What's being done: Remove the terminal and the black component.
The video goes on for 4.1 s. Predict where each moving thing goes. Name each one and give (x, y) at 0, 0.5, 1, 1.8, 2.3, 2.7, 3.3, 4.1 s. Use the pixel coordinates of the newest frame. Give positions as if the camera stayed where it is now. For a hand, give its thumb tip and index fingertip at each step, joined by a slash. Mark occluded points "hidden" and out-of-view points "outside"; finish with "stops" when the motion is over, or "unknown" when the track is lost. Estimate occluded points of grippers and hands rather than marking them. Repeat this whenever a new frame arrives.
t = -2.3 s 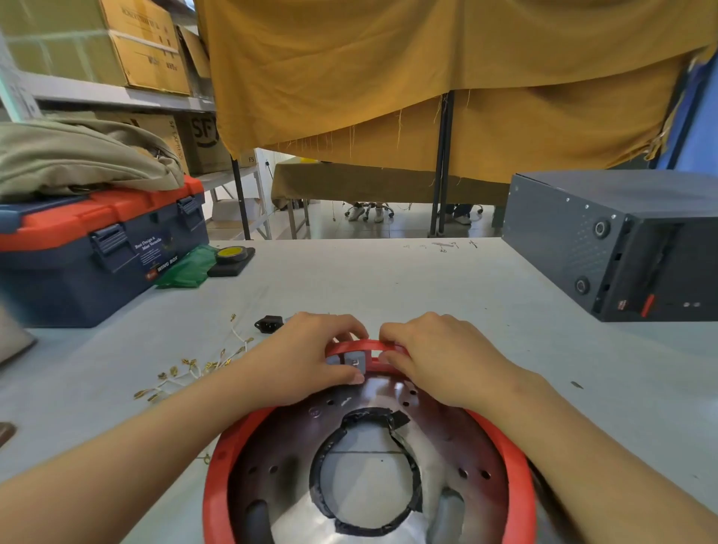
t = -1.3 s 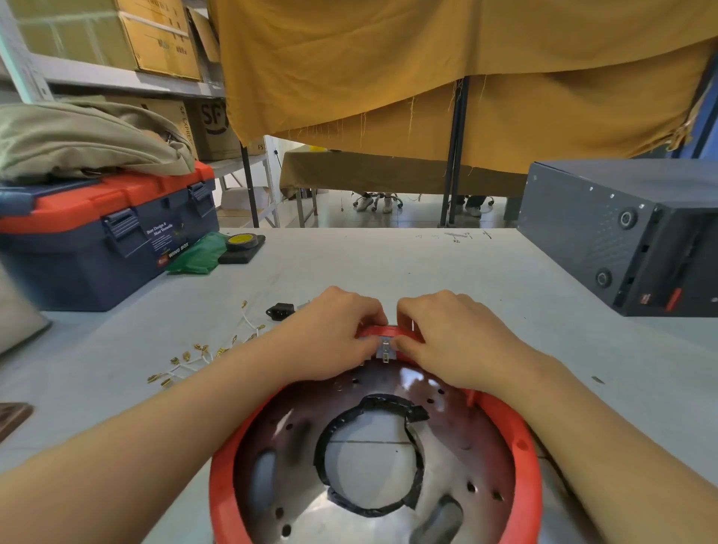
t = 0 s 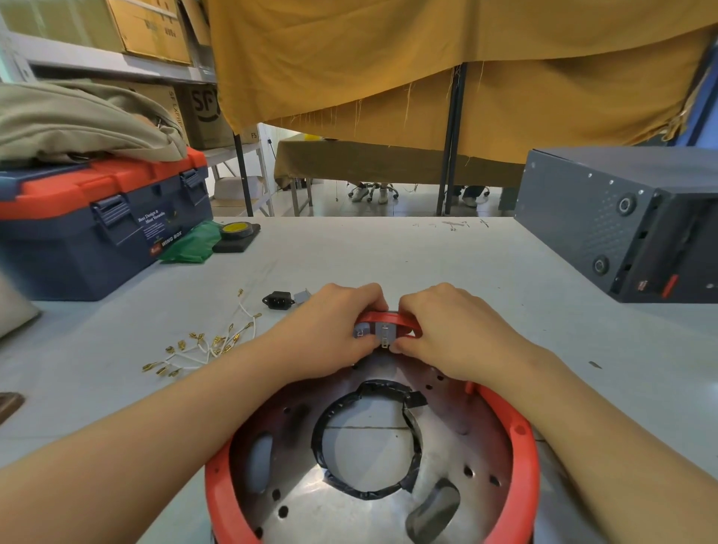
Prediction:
small gray terminal block: (385, 333) (387, 332) (386, 326) (384, 303) (343, 272) (358, 297) (363, 301) hidden
small gray terminal block: (362, 330) (362, 330) (362, 330) (362, 330) (362, 330) (362, 330) (362, 330) (384, 335)
left hand: (382, 331)/(387, 317) (383, 329)/(385, 315) (380, 324)/(387, 308) (378, 298)/(383, 293) (349, 261)/(356, 260) (362, 301)/(367, 284) (362, 288)/(368, 287) (375, 324)/(382, 311)
right hand: (384, 335)/(407, 326) (389, 339)/(417, 330) (389, 325)/(405, 322) (378, 329)/(394, 320) (381, 318)/(367, 279) (386, 319)/(380, 309) (391, 315)/(385, 317) (391, 324)/(398, 316)

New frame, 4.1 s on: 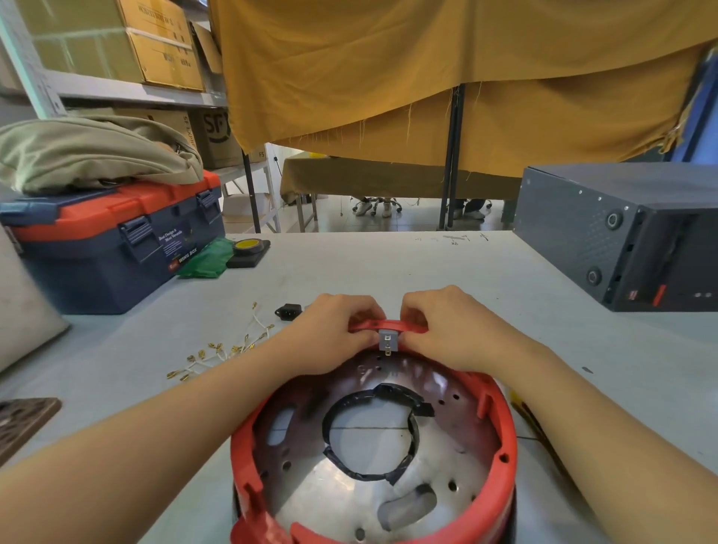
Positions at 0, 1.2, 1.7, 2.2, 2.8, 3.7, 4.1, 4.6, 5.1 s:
small gray terminal block: (388, 340) (388, 336) (388, 337) (388, 335) (388, 335) (389, 336) (388, 335) (389, 332) (390, 317)
left hand: (381, 332)/(386, 320) (380, 321)/(376, 317) (383, 328)/(377, 319) (386, 335)/(377, 316) (385, 335)/(376, 315) (387, 339)/(377, 315) (384, 338)/(376, 317) (381, 328)/(378, 315) (388, 328)/(401, 305)
right hand: (395, 332)/(401, 325) (394, 321)/(409, 320) (393, 324)/(410, 324) (388, 336)/(411, 332) (386, 334)/(415, 334) (386, 336)/(408, 330) (389, 343)/(413, 335) (393, 329)/(414, 332) (385, 327)/(401, 325)

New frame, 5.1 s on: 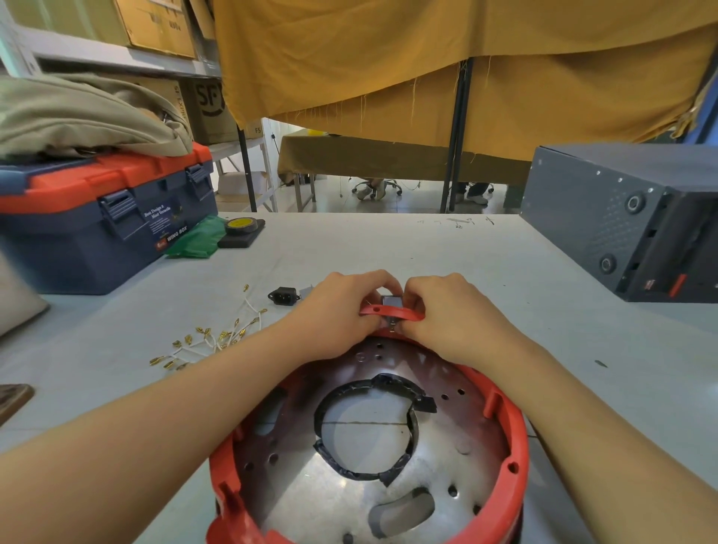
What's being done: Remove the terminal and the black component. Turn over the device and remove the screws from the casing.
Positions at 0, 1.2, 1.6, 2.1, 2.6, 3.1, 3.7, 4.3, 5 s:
round red casing with metal plate: (367, 432) (360, 427) (361, 428) (365, 427) (365, 423) (375, 329) (367, 357) (385, 418) (390, 397)
small gray terminal block: (392, 304) (395, 288) (394, 298) (391, 302) (391, 302) (391, 302) hidden hidden hidden
left hand: (389, 316)/(404, 291) (397, 295)/(410, 279) (392, 304)/(404, 289) (379, 303)/(375, 306) (311, 310)/(316, 308) (258, 250)/(263, 249) (220, 246)/(262, 304) (263, 348)/(286, 331) (352, 318)/(347, 282)
right hand: (387, 314)/(403, 312) (390, 320)/(396, 317) (392, 320)/(399, 320) (392, 316)/(397, 320) (403, 299)/(406, 308) (479, 213)/(447, 245) (303, 345)/(330, 334) (356, 401)/(356, 406) (551, 375)/(539, 370)

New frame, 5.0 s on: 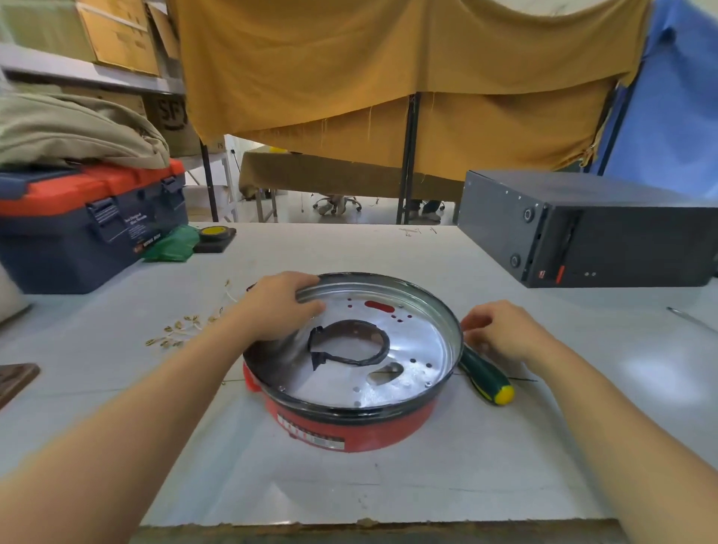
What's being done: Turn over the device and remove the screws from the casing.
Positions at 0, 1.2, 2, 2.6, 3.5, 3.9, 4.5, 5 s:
round red casing with metal plate: (352, 357) (358, 360) (369, 372) stops
slim silver screwdriver: hidden (374, 259) (311, 278) (316, 285) (297, 281) stops
left hand: (322, 296)/(317, 271) (282, 281)/(300, 277) (283, 292)/(292, 307) (285, 293)/(296, 308) (285, 292)/(292, 313) (285, 291)/(292, 312) (284, 292)/(293, 309) (282, 292)/(296, 307)
right hand: (468, 335)/(459, 332) (365, 221)/(364, 246) (294, 269)/(302, 281) (299, 273)/(309, 289) (282, 274)/(295, 298) (285, 279)/(292, 295) (274, 266)/(288, 287) (282, 269)/(299, 293)

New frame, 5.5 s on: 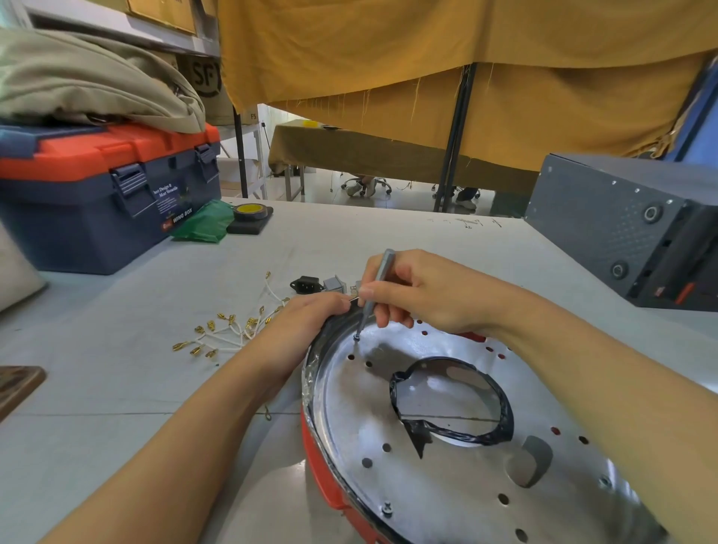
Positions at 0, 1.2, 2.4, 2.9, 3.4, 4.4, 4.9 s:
right hand: (357, 283)/(365, 306) (367, 293)/(367, 309) (358, 285)/(371, 305) (356, 288)/(362, 301) (342, 283)/(372, 309) (361, 263)/(363, 299) (356, 257)/(362, 304)

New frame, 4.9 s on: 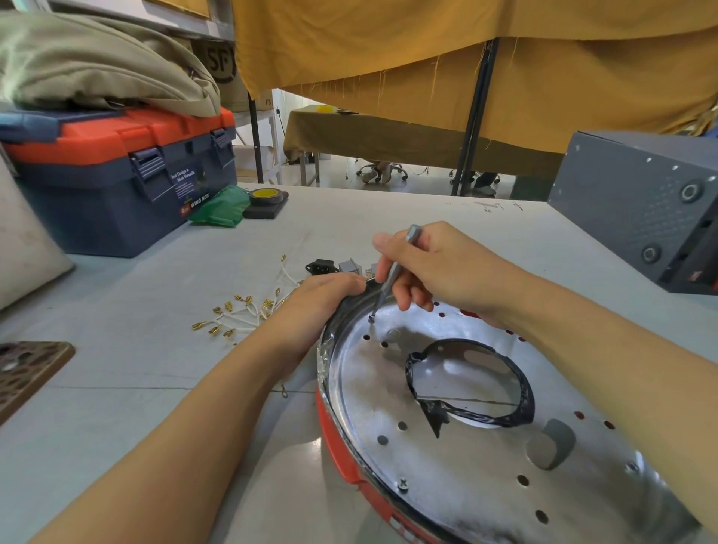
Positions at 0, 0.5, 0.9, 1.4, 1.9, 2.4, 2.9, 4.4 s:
left hand: (363, 280)/(369, 304) (362, 281)/(366, 303) (362, 282)/(371, 300) (362, 279)/(371, 299) (362, 281)/(369, 300) (362, 280)/(377, 302) (363, 280)/(374, 298) (362, 292)/(384, 298)
right hand: (372, 236)/(378, 283) (384, 259)/(389, 273) (386, 256)/(382, 274) (368, 245)/(378, 279) (383, 259)/(382, 275) (373, 263)/(380, 280) (378, 249)/(375, 281) (380, 256)/(382, 281)

